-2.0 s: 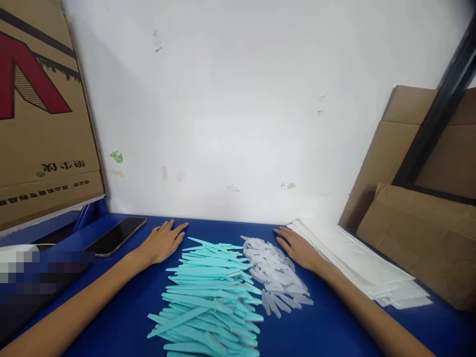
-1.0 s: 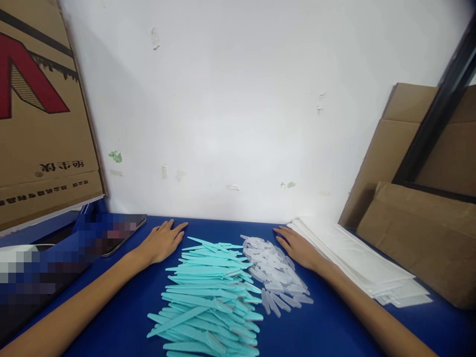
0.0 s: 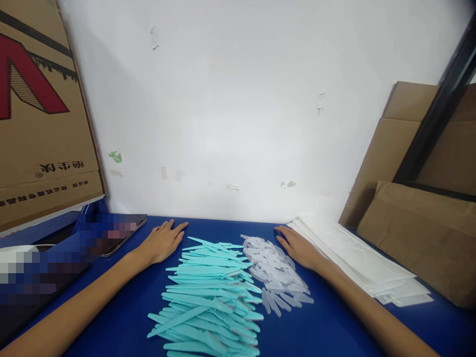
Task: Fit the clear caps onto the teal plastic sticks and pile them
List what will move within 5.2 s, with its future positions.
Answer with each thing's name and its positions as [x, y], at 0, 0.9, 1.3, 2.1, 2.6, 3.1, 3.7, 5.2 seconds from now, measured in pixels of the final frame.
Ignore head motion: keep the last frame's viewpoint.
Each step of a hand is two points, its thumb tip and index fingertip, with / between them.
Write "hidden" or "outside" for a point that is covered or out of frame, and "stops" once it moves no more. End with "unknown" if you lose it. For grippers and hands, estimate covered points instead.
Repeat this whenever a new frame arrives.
teal plastic stick: [207, 243] [207, 243] [207, 243] [205, 245] [204, 246] [208, 227] [222, 238] [226, 258]
clear plastic cap: hidden hidden hidden hidden hidden hidden [255, 241] [246, 257]
left hand: [182, 233]/[186, 223] [182, 233]/[186, 223] [182, 233]/[186, 223] [202, 244]/[206, 243] [197, 241]/[203, 246] [199, 231]/[201, 232] [208, 241]/[215, 241] [219, 259]/[224, 263]
right hand: [278, 237]/[274, 229] [277, 237]/[273, 229] [277, 237]/[273, 229] [259, 257]/[258, 256] [260, 257]/[256, 257] [259, 257]/[258, 257] [263, 244]/[262, 244] [250, 262]/[240, 251]

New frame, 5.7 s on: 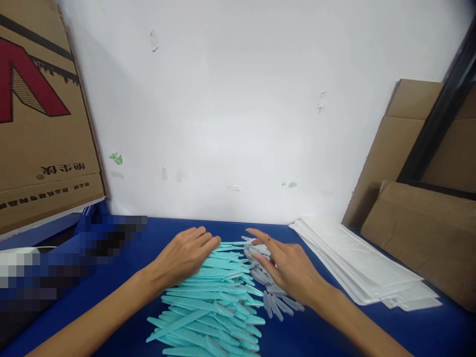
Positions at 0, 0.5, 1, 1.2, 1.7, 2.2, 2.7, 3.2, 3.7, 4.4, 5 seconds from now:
teal plastic stick: [226, 244] [188, 239] hidden hidden hidden [189, 240] stops
clear plastic cap: [246, 243] [201, 235] hidden hidden hidden [202, 238] stops
teal plastic stick: hidden hidden hidden hidden [212, 247] [219, 235] [232, 238] [231, 233] [230, 234] [229, 235] [234, 242]
left hand: [209, 243]/[216, 246] [179, 235]/[180, 243] [195, 247]/[211, 250] [202, 247]/[204, 256] [189, 242]/[205, 244] [188, 228]/[199, 231] [209, 235]/[211, 241] [207, 232]/[209, 236] [206, 227]/[207, 231] [206, 228]/[206, 232] [211, 237]/[217, 237]
right hand: [257, 255]/[249, 231] [263, 255]/[260, 258] [263, 254]/[264, 260] [261, 256]/[262, 259] [264, 251]/[263, 255] [264, 249]/[256, 246] [264, 242]/[260, 242] [267, 240]/[261, 238] [268, 240]/[261, 238] [265, 244]/[258, 243] [263, 246]/[256, 244]

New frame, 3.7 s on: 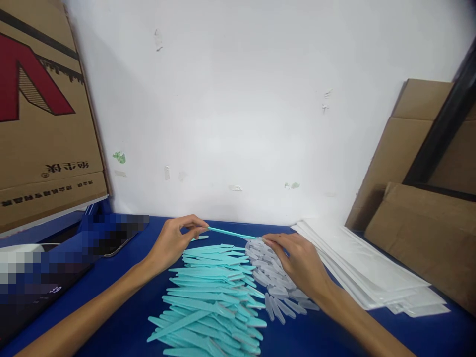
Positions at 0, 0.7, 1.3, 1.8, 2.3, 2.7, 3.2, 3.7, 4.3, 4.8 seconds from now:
teal plastic stick: [231, 234] [230, 236] [234, 243] [234, 244] [214, 231] [196, 235] stops
clear plastic cap: [256, 239] [254, 241] [253, 246] [253, 248] [232, 230] [212, 231] stops
teal plastic stick: hidden hidden hidden hidden hidden hidden hidden [209, 246] [217, 238] [226, 240]
clear plastic cap: hidden hidden hidden hidden hidden hidden hidden hidden [253, 257] [252, 243]
left hand: [207, 227]/[208, 231] [207, 228]/[207, 232] [212, 237]/[218, 237] [211, 236]/[220, 239] [194, 229]/[198, 233] [175, 235]/[180, 241] [202, 246]/[207, 249] [197, 246]/[200, 253] [202, 239]/[205, 242] [196, 238]/[213, 238]
right hand: [269, 241]/[262, 239] [267, 245]/[260, 243] [264, 247]/[257, 245] [265, 251]/[256, 248] [263, 248]/[254, 237] [267, 248]/[256, 246] [262, 255]/[255, 255] [260, 260]/[249, 258] [258, 260]/[250, 258] [262, 253]/[252, 238]

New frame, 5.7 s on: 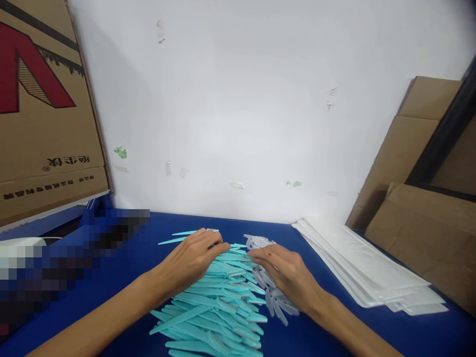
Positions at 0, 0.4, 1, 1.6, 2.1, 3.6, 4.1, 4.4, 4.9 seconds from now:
teal plastic stick: [230, 251] [212, 225] [200, 231] [200, 231] hidden hidden hidden hidden hidden
clear plastic cap: [249, 255] [227, 224] [213, 230] [213, 230] hidden hidden hidden hidden hidden
teal plastic stick: hidden hidden hidden [210, 247] [228, 244] [229, 243] [230, 253] [230, 252] [211, 230]
clear plastic cap: hidden hidden hidden [258, 251] [253, 248] [251, 246] [249, 256] [249, 256] [226, 228]
left hand: [214, 247]/[229, 248] [189, 227]/[200, 229] [203, 241]/[200, 247] [203, 241]/[198, 247] [216, 240]/[214, 243] [216, 239]/[214, 240] [219, 252]/[227, 253] [215, 250]/[227, 253] [202, 227]/[203, 230]
right hand: [259, 260]/[248, 257] [262, 248]/[258, 243] [261, 262]/[261, 265] [263, 253]/[260, 254] [260, 252]/[253, 249] [260, 253]/[251, 249] [256, 262]/[247, 259] [257, 262]/[248, 258] [267, 245]/[262, 243]

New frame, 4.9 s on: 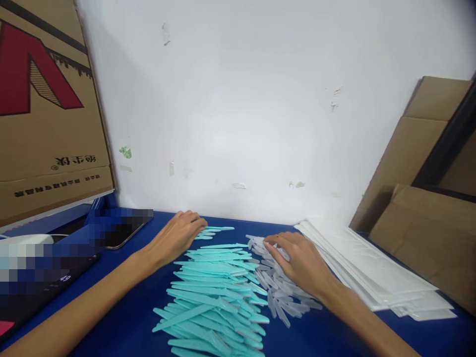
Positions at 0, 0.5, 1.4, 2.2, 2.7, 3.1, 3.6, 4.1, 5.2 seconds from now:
teal plastic stick: [213, 229] [199, 232] hidden hidden hidden hidden hidden hidden hidden
clear plastic cap: [228, 228] [213, 231] hidden hidden hidden hidden hidden hidden hidden
teal plastic stick: hidden [225, 245] [225, 244] [234, 231] [240, 240] [242, 246] [236, 248] [211, 227] [206, 231]
clear plastic cap: hidden hidden hidden [266, 242] [264, 243] [260, 249] [253, 254] [226, 223] [222, 234]
left hand: [204, 227]/[205, 229] [192, 228]/[194, 231] [209, 240]/[208, 247] [214, 227]/[214, 232] [219, 232]/[218, 239] [224, 238]/[225, 245] [222, 238]/[228, 242] [197, 226]/[196, 233] [209, 244]/[209, 251]
right hand: [269, 245]/[264, 243] [270, 254]/[268, 254] [267, 252]/[267, 257] [269, 246]/[266, 239] [269, 247]/[268, 245] [267, 252]/[267, 255] [261, 257]/[257, 256] [271, 244]/[264, 237] [272, 253]/[257, 253]

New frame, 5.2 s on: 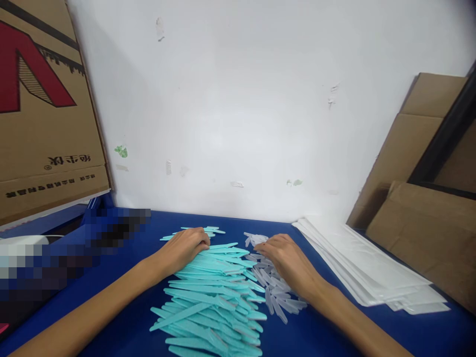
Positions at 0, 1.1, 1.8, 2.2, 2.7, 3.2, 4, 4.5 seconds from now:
teal plastic stick: [216, 247] [226, 241] [231, 244] [230, 253] [201, 229] [201, 229] hidden hidden
clear plastic cap: [257, 249] [253, 242] [250, 246] [249, 254] [216, 226] [215, 229] hidden hidden
teal plastic stick: hidden hidden hidden hidden hidden [218, 250] [230, 243] [228, 241]
clear plastic cap: hidden hidden hidden hidden hidden [272, 254] [258, 244] [254, 243]
left hand: [207, 243]/[207, 250] [216, 239]/[219, 241] [218, 244]/[222, 246] [219, 250]/[229, 253] [194, 223]/[192, 232] [214, 249]/[217, 250] [216, 240]/[218, 243] [216, 238]/[218, 242]
right hand: [270, 251]/[255, 252] [263, 248]/[256, 243] [262, 250]/[254, 248] [259, 257]/[251, 253] [270, 246]/[265, 249] [271, 254]/[275, 259] [264, 245]/[258, 244] [264, 245]/[258, 243]

